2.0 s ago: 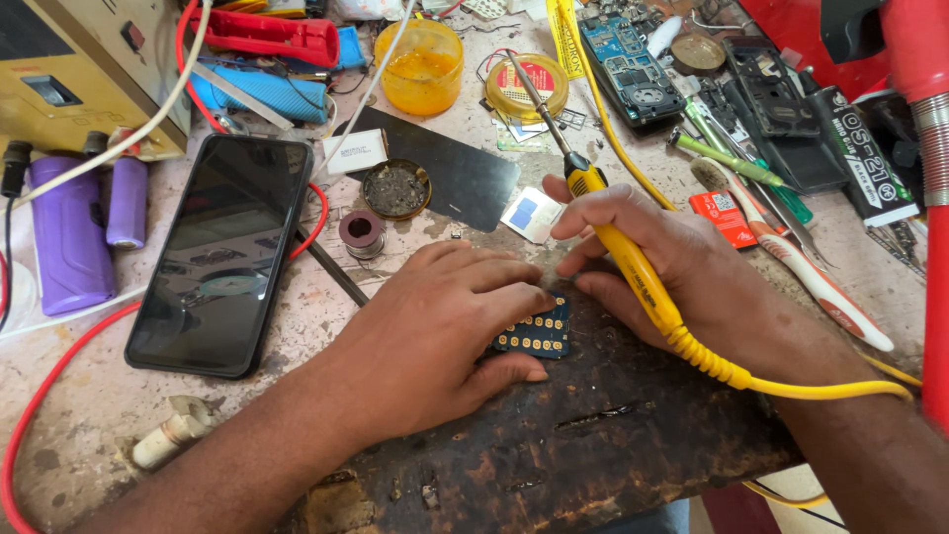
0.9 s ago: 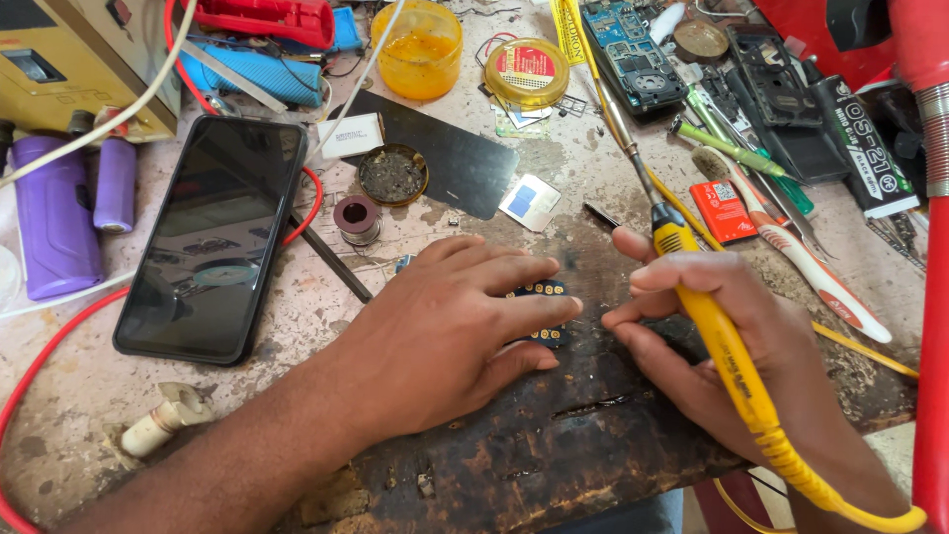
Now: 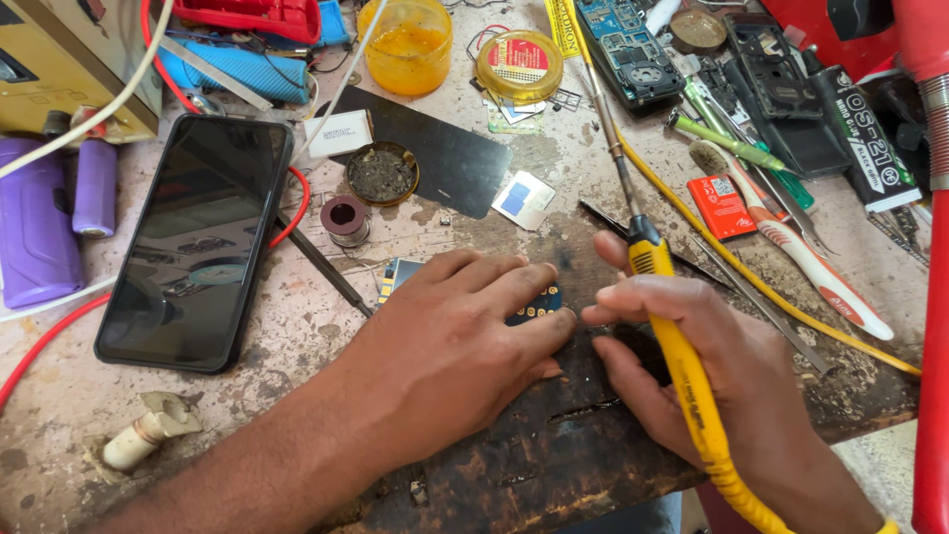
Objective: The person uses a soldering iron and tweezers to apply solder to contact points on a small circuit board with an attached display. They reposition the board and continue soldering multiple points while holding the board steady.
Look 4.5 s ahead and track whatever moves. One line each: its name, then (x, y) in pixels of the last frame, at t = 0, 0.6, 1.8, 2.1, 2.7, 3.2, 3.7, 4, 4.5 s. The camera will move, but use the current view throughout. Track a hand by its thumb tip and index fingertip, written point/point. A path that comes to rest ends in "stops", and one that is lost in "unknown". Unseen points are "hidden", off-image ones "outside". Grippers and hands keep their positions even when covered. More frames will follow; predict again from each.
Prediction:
yellow soldering iron: (648, 255) (631, 260) (675, 240) (640, 255) (635, 241) (603, 240) (783, 209) (788, 193) (803, 198)
black tweezers: (660, 246) (660, 246) (660, 246) (660, 246) (660, 246) (660, 246) (660, 246) (660, 246) (582, 266)
left hand: (553, 376)/(560, 323) (550, 378)/(556, 325) (561, 319)/(549, 267) (560, 319)/(545, 273) (554, 320)/(542, 281) (550, 320)/(545, 274) (539, 276)/(548, 257) (556, 255)/(565, 232) (653, 311)/(656, 282)
right hand: (606, 341)/(618, 292) (598, 341)/(605, 297) (611, 335)/(644, 278) (596, 339)/(607, 297) (594, 335)/(609, 281) (580, 335)/(578, 281) (691, 290)/(746, 241) (690, 295)/(753, 223) (652, 320)/(783, 242)

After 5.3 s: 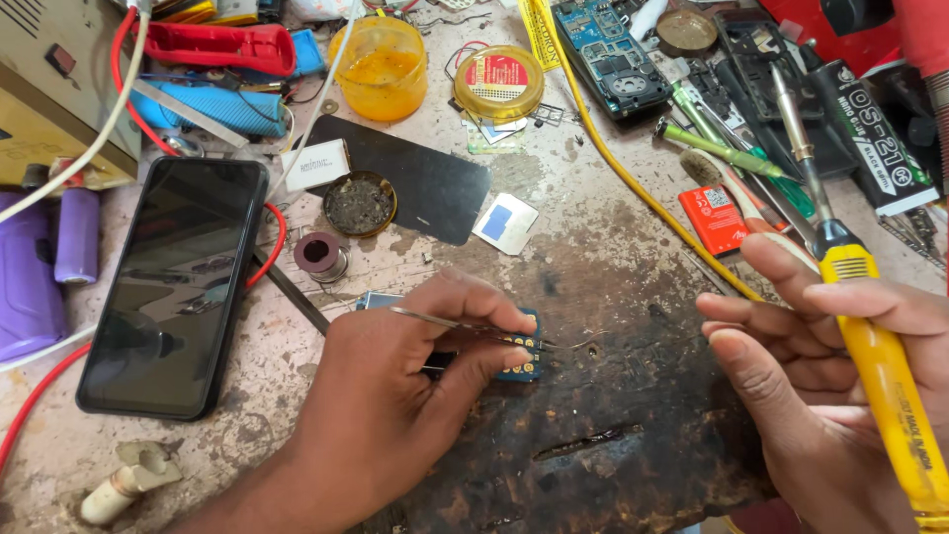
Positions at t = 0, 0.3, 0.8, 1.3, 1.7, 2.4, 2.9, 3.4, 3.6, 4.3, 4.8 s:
yellow soldering iron: (845, 263) (842, 261) (835, 260) (838, 258) (645, 304) (592, 322) (720, 141) (461, 134) (456, 140) (900, 267) (838, 278)
black tweezers: (477, 328) (484, 326) (485, 329) (479, 329) (491, 345) (508, 354) (506, 365) (520, 369) (519, 369) (508, 379) (519, 374)
small blue circuit board with display: (448, 338) (448, 338) (448, 338) (448, 338) (443, 337) (423, 340) (412, 340) (410, 339) (406, 339) (414, 334) (409, 327)
left hand: (509, 355)/(510, 326) (514, 358)/(510, 326) (517, 359)/(514, 326) (514, 354)/(512, 326) (517, 363)/(514, 339) (506, 376)/(513, 351) (484, 399)/(506, 365) (478, 398)/(499, 370) (478, 398)/(497, 369) (471, 412)/(497, 371) (477, 395)/(502, 359)
right hand: (734, 327)/(820, 290) (730, 330)/(817, 286) (724, 330)/(810, 279) (727, 333)/(813, 284) (609, 377)/(624, 347) (605, 406)/(577, 375) (746, 162)/(736, 116) (466, 122)/(480, 111) (460, 134)/(475, 118) (888, 267)/(848, 244) (839, 255)/(808, 237)

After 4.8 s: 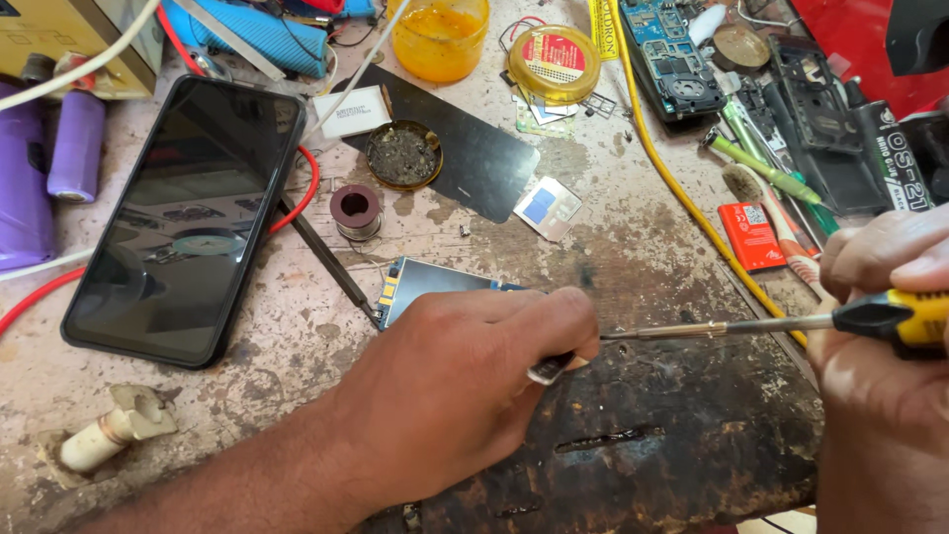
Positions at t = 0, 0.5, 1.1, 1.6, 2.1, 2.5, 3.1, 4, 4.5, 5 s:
yellow soldering iron: (899, 317) (871, 320) (852, 313) (849, 316) (850, 309) (852, 308) (849, 307) (848, 295) (851, 296) (857, 303)
black tweezers: (550, 368) (564, 349) (568, 340) (570, 340) (569, 341) (570, 343) (572, 352) stops
left hand: (529, 384)/(573, 350) (557, 368)/(576, 333) (567, 361)/(577, 331) (562, 363)/(578, 335) (562, 365)/(579, 336) (558, 368)/(581, 336) (554, 376)/(582, 344) (560, 370)/(582, 342) stops
right hand: (908, 295)/(870, 273) (900, 294)/(861, 279) (900, 295)/(861, 283) (890, 307)/(853, 299) (894, 293)/(854, 291) (904, 288)/(865, 289) (900, 273)/(855, 297) (895, 261)/(861, 290) (911, 259)/(861, 289) (907, 269)/(858, 296)

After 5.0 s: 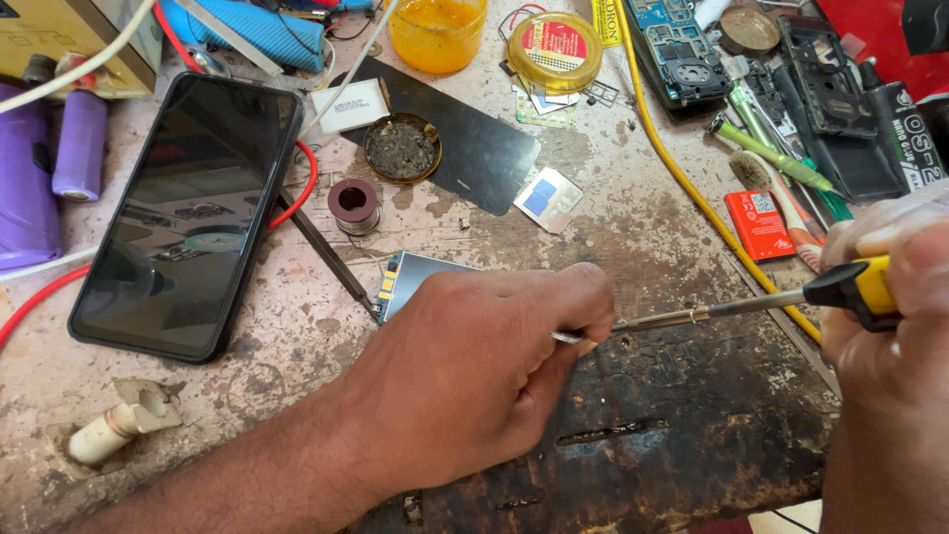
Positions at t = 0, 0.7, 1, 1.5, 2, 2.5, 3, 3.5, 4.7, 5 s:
yellow soldering iron: (866, 286) (854, 333) (839, 324) (842, 315) (834, 311) (835, 325) (852, 325) (878, 320) (878, 318) (863, 319)
black tweezers: (571, 337) (571, 343) (569, 339) (565, 338) (563, 338) (564, 337) (564, 338) (565, 339) (567, 362) (567, 359)
left hand: (558, 359)/(579, 331) (566, 363)/(582, 337) (566, 363)/(582, 338) (563, 363)/(579, 338) (564, 363)/(580, 338) (563, 364)/(579, 340) (561, 363)/(581, 339) (564, 364)/(578, 340) (546, 380)/(580, 350) (548, 379)/(578, 350)
right hand: (918, 251)/(867, 279) (889, 286)/(876, 300) (881, 270)/(891, 280) (883, 276)/(909, 288) (884, 260)/(902, 288) (884, 288)/(892, 308) (909, 291)/(905, 294) (924, 288)/(914, 296) (920, 299)/(910, 302) (917, 298)/(908, 303)

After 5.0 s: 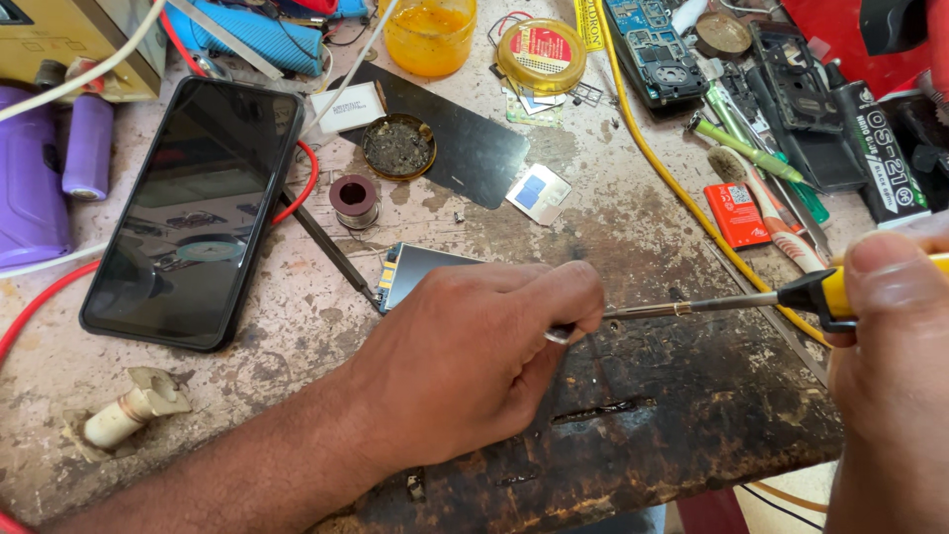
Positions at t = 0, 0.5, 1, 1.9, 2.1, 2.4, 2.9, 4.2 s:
yellow soldering iron: (832, 292) (837, 292) (831, 283) (856, 304) (854, 317) (836, 312) (841, 315) (831, 313)
black tweezers: (560, 332) (555, 332) (557, 317) (549, 288) (546, 281) (542, 273) (542, 266) (541, 263)
left hand: (543, 353)/(570, 321) (556, 352)/(580, 316) (568, 339)/(582, 310) (575, 322)/(570, 294) (575, 316)/(568, 294) (574, 314)/(564, 289) stops
right hand: (878, 269)/(872, 276) (886, 261)/(878, 274) (885, 236)/(875, 257) (903, 285)/(874, 298) (904, 300)/(872, 312) (899, 300)/(862, 313) (900, 302)/(863, 315) (883, 295)/(867, 304)

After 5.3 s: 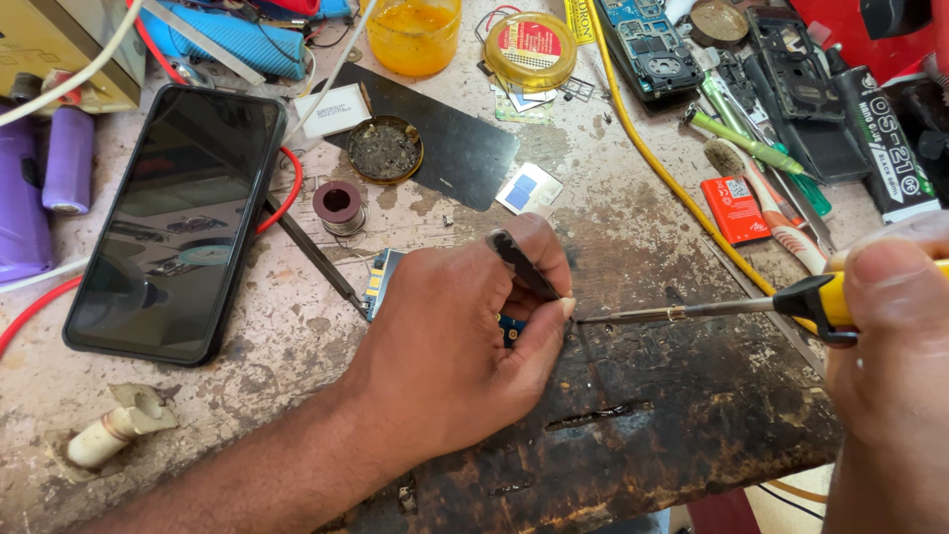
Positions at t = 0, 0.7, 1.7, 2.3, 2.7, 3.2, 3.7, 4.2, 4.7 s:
black tweezers: (528, 270) (527, 268) (529, 291) (526, 292) (525, 289) (527, 289) (526, 282) (533, 297) (533, 298)
left hand: (560, 313)/(549, 287) (561, 309)/(548, 288) (563, 328)/(556, 296) (556, 330)/(551, 302) (556, 329)/(549, 302) (556, 329)/(552, 300) (557, 324)/(551, 300) (560, 331)/(558, 307) (555, 331)/(556, 305)
right hand: (878, 277)/(867, 288) (878, 272)/(870, 281) (868, 271)/(868, 289) (866, 265)/(882, 266) (865, 247)/(881, 252) (871, 257)/(877, 269) (874, 249)/(880, 265) (865, 251)/(872, 274) (874, 252)/(878, 273)

